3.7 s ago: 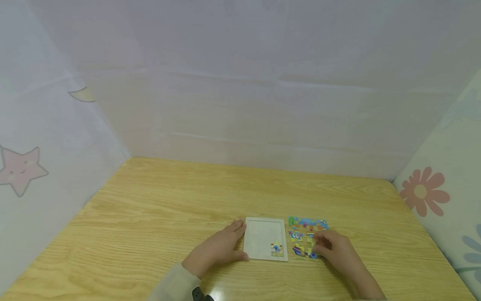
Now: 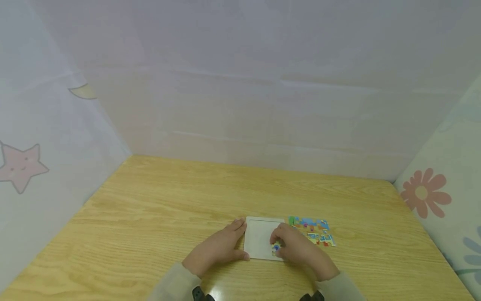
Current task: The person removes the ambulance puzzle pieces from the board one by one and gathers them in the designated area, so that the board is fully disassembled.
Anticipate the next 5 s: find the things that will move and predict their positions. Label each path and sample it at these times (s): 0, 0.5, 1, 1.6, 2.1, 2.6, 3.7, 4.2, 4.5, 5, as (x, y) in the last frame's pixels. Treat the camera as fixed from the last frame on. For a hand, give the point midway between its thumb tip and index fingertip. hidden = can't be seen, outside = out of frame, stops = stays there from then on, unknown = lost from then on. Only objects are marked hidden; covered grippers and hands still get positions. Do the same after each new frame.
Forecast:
yellow corner puzzle piece with blue wheel and red spot: (277, 248) (277, 248) (277, 248) (280, 247) (292, 244) (309, 247) (334, 255) stops
right hand: (268, 250) (269, 249) (268, 248) (276, 241) (286, 237) (304, 240) (329, 248) stops

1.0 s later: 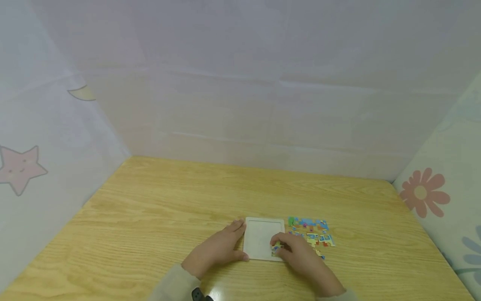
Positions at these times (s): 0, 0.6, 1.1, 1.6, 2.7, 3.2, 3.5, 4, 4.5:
yellow corner puzzle piece with blue wheel and red spot: (277, 248) (280, 247) (291, 245) (308, 247) (334, 255) stops
right hand: (267, 249) (275, 242) (285, 238) (304, 241) (328, 249) stops

